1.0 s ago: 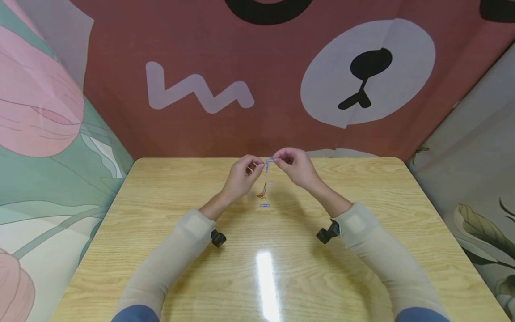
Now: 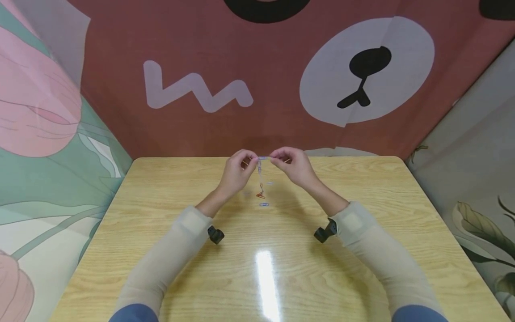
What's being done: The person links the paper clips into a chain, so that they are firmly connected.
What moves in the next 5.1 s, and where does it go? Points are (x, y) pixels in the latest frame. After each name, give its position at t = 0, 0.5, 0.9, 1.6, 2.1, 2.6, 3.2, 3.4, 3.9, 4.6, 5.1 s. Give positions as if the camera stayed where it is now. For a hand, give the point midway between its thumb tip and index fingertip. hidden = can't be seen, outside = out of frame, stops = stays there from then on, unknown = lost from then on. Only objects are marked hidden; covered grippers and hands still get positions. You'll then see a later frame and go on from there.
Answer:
white paper clip: (271, 182) (271, 182) (271, 182) (270, 183) (269, 184) (275, 171) (271, 160) stops
right hand: (272, 159) (276, 171) (274, 181) (273, 184) (275, 182) (281, 172) (276, 160) stops

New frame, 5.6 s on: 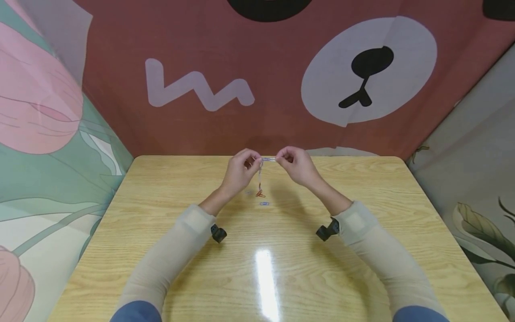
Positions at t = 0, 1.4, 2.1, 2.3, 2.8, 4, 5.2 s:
blue paper clip: (266, 160) (269, 162) (267, 163) (266, 163) (257, 166) (251, 172) (254, 170)
white paper clip: (272, 158) (271, 157) (268, 158) (268, 158) (261, 161) (253, 168) (257, 166)
blue paper clip: (264, 204) (264, 204) (264, 204) (264, 204) (264, 204) (265, 203) (274, 179)
left hand: (263, 160) (268, 159) (268, 159) (266, 159) (258, 163) (251, 169) (253, 167)
right hand: (278, 160) (278, 156) (275, 158) (274, 159) (278, 173) (267, 205) (278, 180)

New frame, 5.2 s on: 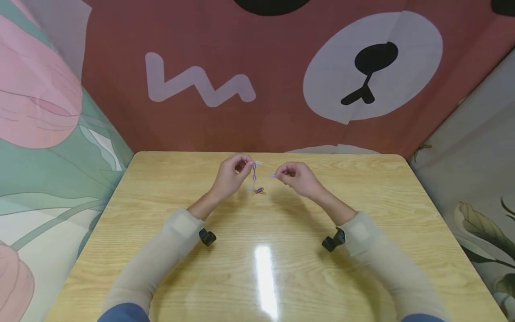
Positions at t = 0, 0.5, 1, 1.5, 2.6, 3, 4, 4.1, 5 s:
multicolored paper clip chain: (254, 182) (259, 182) (262, 181) (262, 182) (260, 181) (265, 180) (267, 180) (266, 180) (263, 174)
white paper clip: (257, 163) (263, 163) (264, 163) (265, 163) (264, 162) (269, 162) (268, 164) (267, 164) (264, 155)
blue paper clip: (274, 176) (273, 164) (269, 161) (268, 161) (272, 158) (272, 157) (271, 159) (270, 158) (269, 149)
left hand: (254, 164) (260, 164) (263, 163) (263, 164) (261, 164) (264, 166) (269, 160) (268, 161) (265, 151)
right hand: (279, 177) (279, 165) (273, 161) (274, 161) (277, 157) (276, 157) (276, 158) (276, 158) (286, 156)

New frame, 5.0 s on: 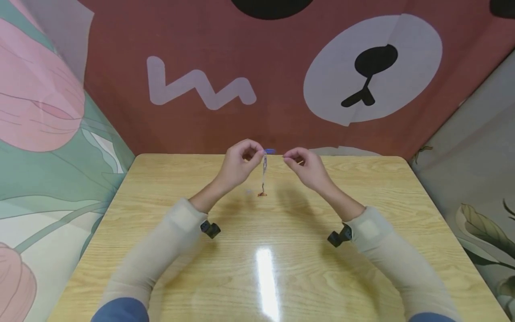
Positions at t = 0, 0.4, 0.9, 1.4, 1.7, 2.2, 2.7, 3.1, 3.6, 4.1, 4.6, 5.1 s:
multicolored paper clip chain: (264, 176) (258, 177) (234, 184) (226, 196) (225, 197) (225, 196) (224, 197) (225, 196) (225, 196) (228, 195) (233, 193) (236, 194)
white paper clip: (265, 157) (255, 150) (231, 163) hidden hidden hidden hidden hidden hidden hidden hidden hidden
blue paper clip: (270, 151) (259, 144) (234, 157) (223, 170) (221, 174) (219, 174) (220, 174) (222, 174) (222, 172) (229, 169) (239, 171) (242, 173)
white paper clip: (250, 191) (250, 191) (250, 191) (250, 191) (250, 191) (249, 191) (249, 192) (252, 190) (255, 179) (258, 170) (249, 169) (244, 169)
left hand: (266, 153) (254, 147) (228, 159) (219, 172) (217, 176) (216, 176) (216, 177) (217, 177) (218, 174) (225, 172) (236, 173) (239, 175)
right hand: (286, 158) (286, 160) (277, 170) (261, 185) (255, 190) (254, 193) (255, 194) (258, 191) (259, 180) (263, 172) (255, 171) (249, 171)

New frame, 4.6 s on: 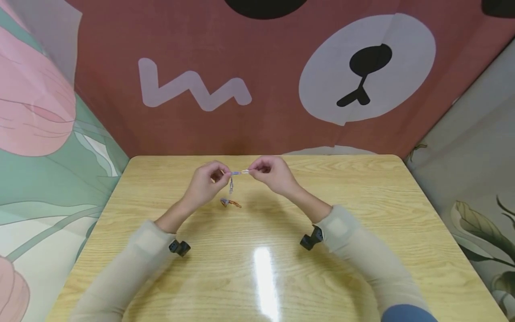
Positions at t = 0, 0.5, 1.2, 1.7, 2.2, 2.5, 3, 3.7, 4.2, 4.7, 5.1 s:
multicolored paper clip chain: (229, 195) (232, 195) (232, 195) (231, 195) (237, 194) (237, 193) (239, 193) (232, 190) (223, 175) (210, 188) (210, 192)
blue paper clip: (235, 173) (238, 174) (236, 171) (234, 172) (238, 175) (239, 175) (239, 174) (231, 170) (210, 148) hidden hidden
white paper clip: (245, 171) (240, 171) (242, 169) (241, 168) (242, 168) (242, 168) (242, 168) (233, 163) (211, 140) (204, 155) (203, 162)
left hand: (232, 175) (235, 176) (233, 173) (231, 176) (235, 179) (237, 175) (239, 171) (229, 165) (207, 143) (200, 157) (200, 164)
right hand: (251, 172) (245, 172) (249, 170) (248, 169) (247, 169) (247, 169) (246, 169) (247, 169) (248, 178) (241, 196) (237, 204)

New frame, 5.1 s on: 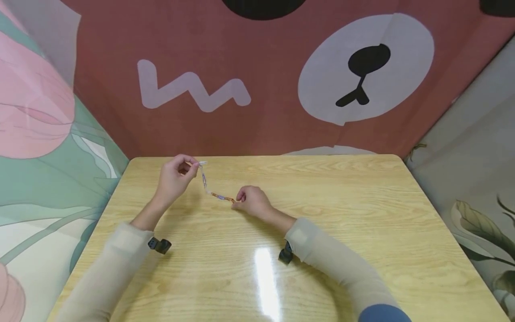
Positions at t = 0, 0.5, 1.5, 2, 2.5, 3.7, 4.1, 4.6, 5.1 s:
multicolored paper clip chain: (209, 193) (211, 193) (213, 193) (223, 194) (232, 192) (250, 191) stops
white paper clip: (202, 163) (204, 165) (205, 166) (206, 165) (213, 165) (239, 166) (243, 167) stops
left hand: (199, 165) (201, 168) (201, 167) (203, 167) (210, 167) (237, 168) (241, 168) stops
right hand: (237, 205) (239, 203) (241, 196) (245, 188) (248, 179) (257, 169) stops

